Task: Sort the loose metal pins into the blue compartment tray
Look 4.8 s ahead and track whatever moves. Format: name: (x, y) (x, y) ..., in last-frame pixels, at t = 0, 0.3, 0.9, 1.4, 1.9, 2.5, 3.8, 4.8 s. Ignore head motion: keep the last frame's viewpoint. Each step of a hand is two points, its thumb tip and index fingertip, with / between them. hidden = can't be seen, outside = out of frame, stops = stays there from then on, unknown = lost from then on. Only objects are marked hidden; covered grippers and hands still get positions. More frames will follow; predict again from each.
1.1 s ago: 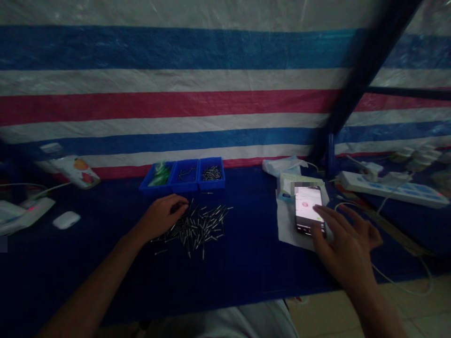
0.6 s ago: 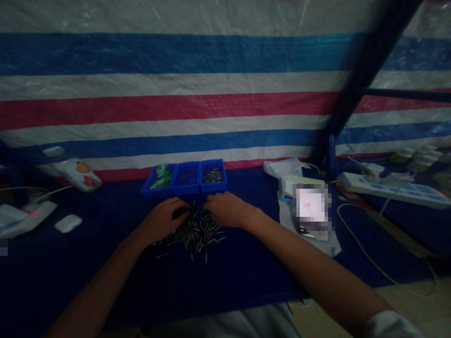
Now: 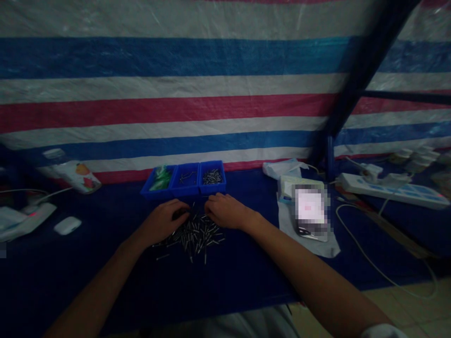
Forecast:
thin metal pin: hidden hidden hidden (190, 207) (200, 188) (211, 188) hidden hidden
thin metal pin: hidden hidden hidden hidden hidden hidden (207, 195) (214, 176)
left hand: (188, 213)/(191, 212) (191, 214)/(192, 211) (192, 211)/(193, 214) (190, 208)/(189, 213) (186, 202)/(187, 206) (187, 203)/(189, 207) (203, 198)/(209, 195) (189, 199)/(194, 199)
right hand: (208, 211)/(210, 213) (207, 215)/(208, 216) (205, 215)/(204, 211) (196, 211)/(194, 211) (206, 190)/(197, 188) (211, 185)/(217, 198) (209, 196)/(204, 196) (212, 174)/(214, 187)

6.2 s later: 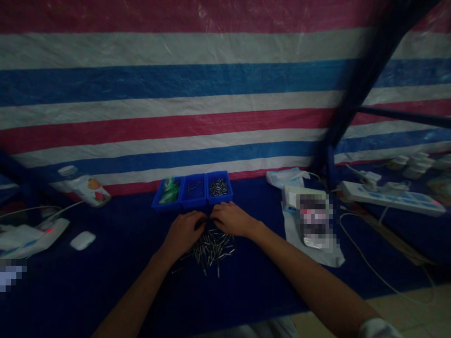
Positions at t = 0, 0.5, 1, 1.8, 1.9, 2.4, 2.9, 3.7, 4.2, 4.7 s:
thin metal pin: hidden hidden hidden (205, 210) (215, 202) (223, 193) hidden hidden hidden hidden
thin metal pin: hidden hidden hidden hidden hidden hidden hidden hidden (201, 217) (209, 205)
left hand: (204, 223)/(208, 221) (202, 223)/(207, 215) (206, 224)/(208, 222) (199, 214)/(200, 211) (193, 211)/(195, 206) (197, 214)/(200, 214) (197, 223)/(200, 220) (200, 219)/(201, 225) (200, 221)/(201, 225) (196, 222)/(198, 224)
right hand: (216, 221)/(212, 221) (209, 224)/(207, 222) (215, 219)/(212, 219) (213, 207)/(213, 211) (218, 202)/(217, 204) (226, 191)/(224, 195) (216, 221)/(201, 220) (216, 221)/(204, 220) (216, 220)/(202, 216) (216, 209)/(207, 206)

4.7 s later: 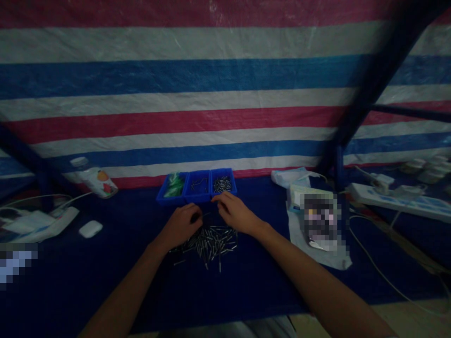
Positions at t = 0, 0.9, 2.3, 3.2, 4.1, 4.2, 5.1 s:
thin metal pin: (213, 200) (227, 199) hidden hidden hidden hidden hidden
thin metal pin: hidden hidden (210, 208) (226, 190) hidden hidden hidden
left hand: (199, 216)/(201, 219) (200, 219)/(202, 222) (205, 212)/(205, 211) (200, 208)/(203, 204) (199, 229)/(202, 230) (200, 229)/(203, 230) (207, 216)/(206, 218)
right hand: (220, 205)/(210, 201) (228, 192)/(233, 199) (214, 203)/(218, 212) (227, 188)/(226, 192) (216, 235)/(214, 234) (216, 234)/(214, 234) (208, 213)/(211, 219)

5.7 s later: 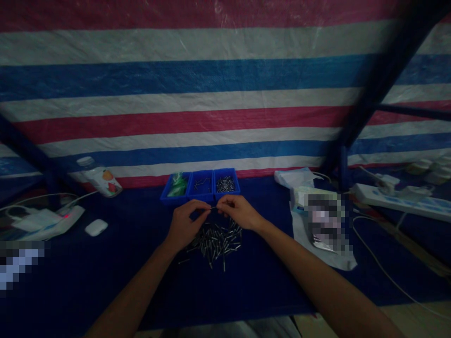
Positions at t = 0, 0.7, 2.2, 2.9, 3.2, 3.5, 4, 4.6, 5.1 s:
thin metal pin: hidden hidden hidden (207, 210) (207, 205) (217, 198) (233, 188) hidden hidden
left hand: (210, 209)/(211, 209) (208, 208)/(205, 204) (207, 218)/(211, 215) (210, 212)/(211, 216) (208, 209)/(207, 214) (206, 208)/(206, 210) (206, 209)/(208, 212) (207, 212)/(209, 213) (187, 216)/(186, 216)
right hand: (217, 205)/(217, 209) (217, 203)/(215, 205) (211, 225)/(208, 226) (214, 215)/(206, 212) (217, 210)/(205, 206) (219, 199)/(217, 195) (232, 186)/(234, 196) (232, 187)/(229, 193) (232, 214)/(225, 215)

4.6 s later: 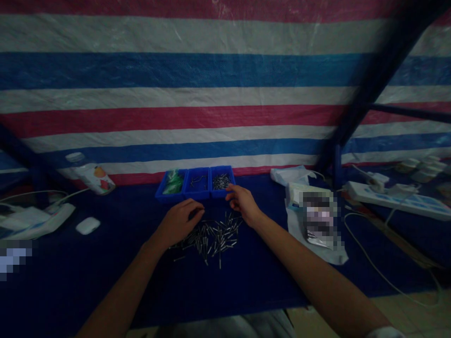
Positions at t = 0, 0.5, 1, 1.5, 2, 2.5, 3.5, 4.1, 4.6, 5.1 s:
pile of loose metal pins: (211, 237) (211, 237) (208, 238) (207, 228) (207, 223) stops
left hand: (203, 210)/(205, 211) (183, 214)/(181, 214) (198, 270)/(198, 221) (211, 245)/(210, 206) (213, 234)/(214, 204) (210, 230)/(211, 208) (207, 222)/(208, 205) stops
right hand: (229, 185)/(226, 191) (229, 212)/(221, 213) (223, 262)/(223, 216) (200, 238)/(202, 210) (207, 228)/(203, 214) (211, 217)/(207, 217) (224, 191)/(229, 203) (228, 187)/(232, 197) (227, 187)/(229, 194) (220, 207)/(220, 207)

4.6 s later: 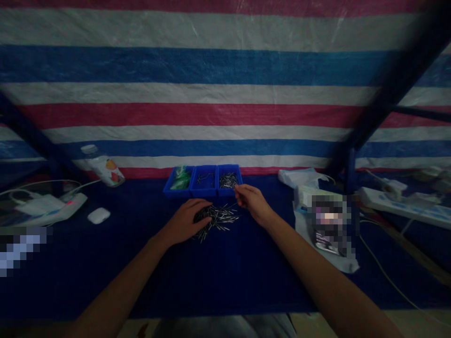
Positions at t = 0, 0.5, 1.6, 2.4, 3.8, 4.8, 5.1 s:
thin metal pin: hidden hidden hidden (213, 208) (228, 189) hidden hidden
left hand: (211, 216)/(214, 204) (211, 217)/(213, 205) (212, 218)/(215, 207) (209, 210)/(210, 210) stops
right hand: (236, 186)/(236, 193) (227, 205)/(226, 205) (225, 206)/(216, 206) (219, 208)/(214, 210) (230, 189)/(228, 192) (236, 208)/(225, 206) (239, 207)/(227, 200)

